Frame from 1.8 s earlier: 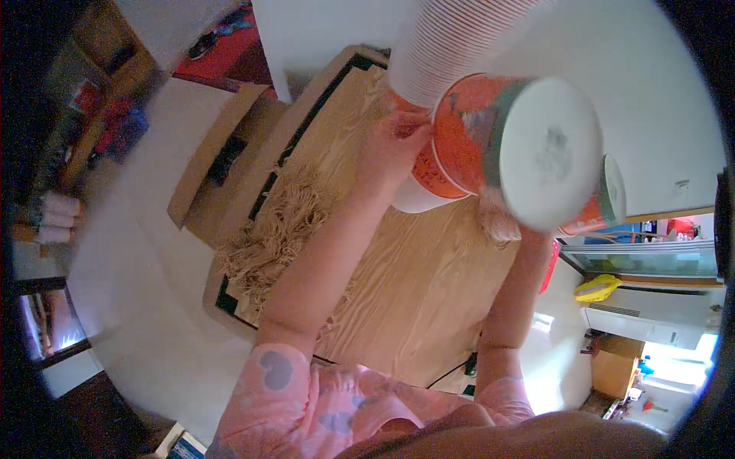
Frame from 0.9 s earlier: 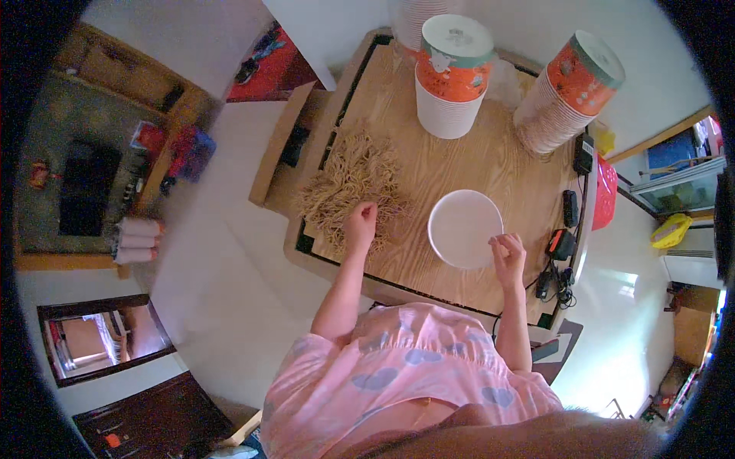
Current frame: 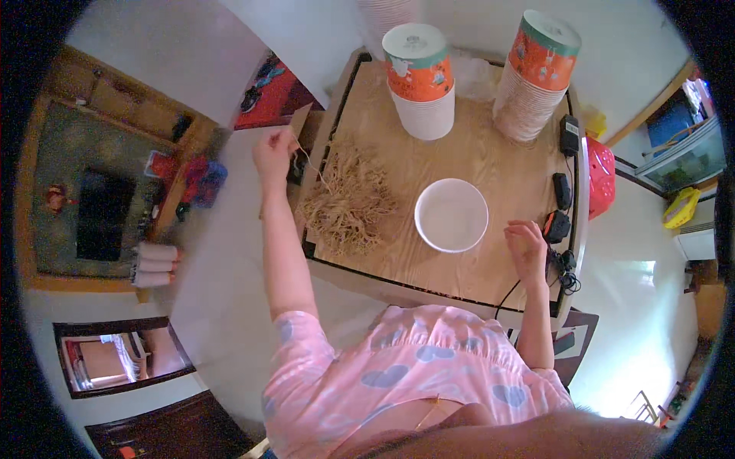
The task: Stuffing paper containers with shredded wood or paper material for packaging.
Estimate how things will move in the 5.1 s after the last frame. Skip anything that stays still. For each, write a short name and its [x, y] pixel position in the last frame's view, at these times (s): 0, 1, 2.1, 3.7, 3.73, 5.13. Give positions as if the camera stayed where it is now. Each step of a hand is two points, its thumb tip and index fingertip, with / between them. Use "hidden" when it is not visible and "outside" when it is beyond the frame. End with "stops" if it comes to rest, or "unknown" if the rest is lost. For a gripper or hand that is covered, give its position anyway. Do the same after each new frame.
orange paper bucket with white interior: [451, 216] [451, 216] [451, 216] [435, 233] [435, 231] [433, 227]
single strand of brown paper twine: [314, 169] [446, 259] [463, 250] [470, 228] stops
left hand: [291, 131]/[290, 137] [408, 277]/[404, 276] [450, 250]/[449, 251] [463, 230]/[459, 231] [462, 230]/[459, 231] [462, 226]/[463, 215]
right hand: [510, 236]/[512, 230] [491, 248]/[478, 248] [476, 256]/[475, 251] [476, 237]/[477, 224] [476, 237]/[477, 224] [474, 222]/[473, 225]

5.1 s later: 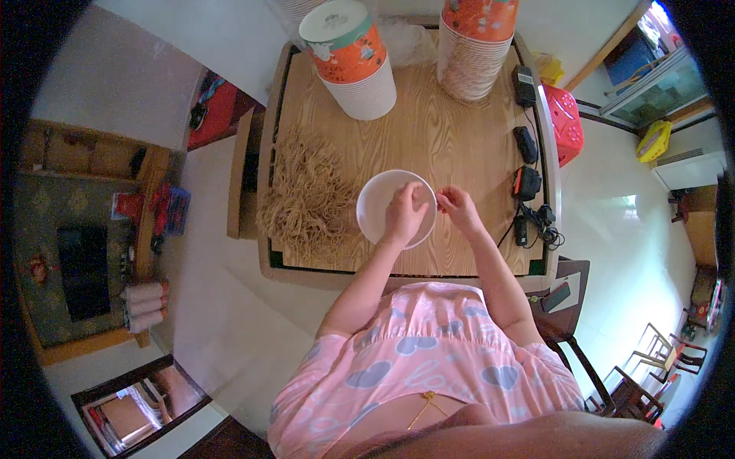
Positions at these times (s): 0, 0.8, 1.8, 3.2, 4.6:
orange paper bucket with white interior: [394, 209] [432, 253] [431, 260] stops
single strand of brown paper twine: [433, 197] [437, 205] [436, 215] stops
left hand: [424, 202]/[422, 190] [434, 214]/[432, 206] [437, 209]/[435, 211] stops
right hand: [437, 195]/[436, 198] [444, 202]/[445, 201] [439, 228]/[442, 217] [444, 217]/[445, 212] [446, 215]/[446, 210]

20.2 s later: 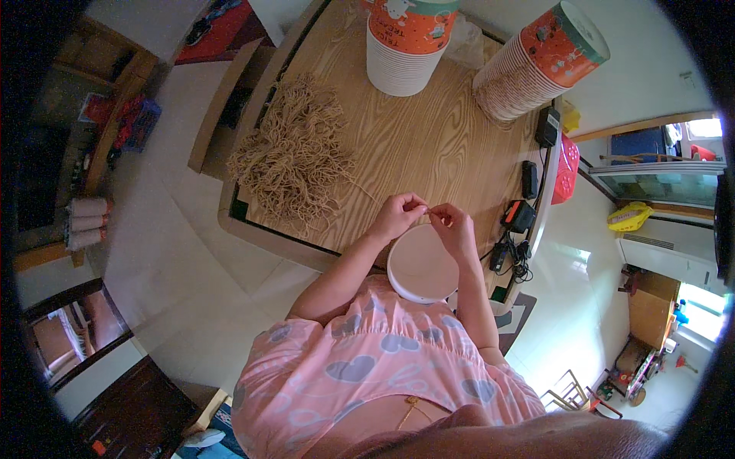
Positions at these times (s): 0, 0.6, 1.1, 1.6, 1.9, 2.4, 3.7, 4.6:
single strand of brown paper twine: [427, 211] [427, 212] [431, 211] [429, 207] [430, 206] [430, 205] [432, 225] [425, 226]
left hand: [425, 210]/[425, 209] [426, 205]/[422, 203] [427, 203]/[426, 201] [428, 199]/[428, 199] [423, 202]/[421, 199] [429, 194]/[426, 192] [424, 220]/[428, 218] [422, 219]/[424, 217]
right hand: [433, 216]/[435, 214] [434, 216]/[437, 214] [439, 210]/[435, 213] [434, 211]/[432, 215] [435, 211]/[438, 212] [437, 203]/[433, 210] [440, 232]/[442, 228] [435, 232]/[434, 225]

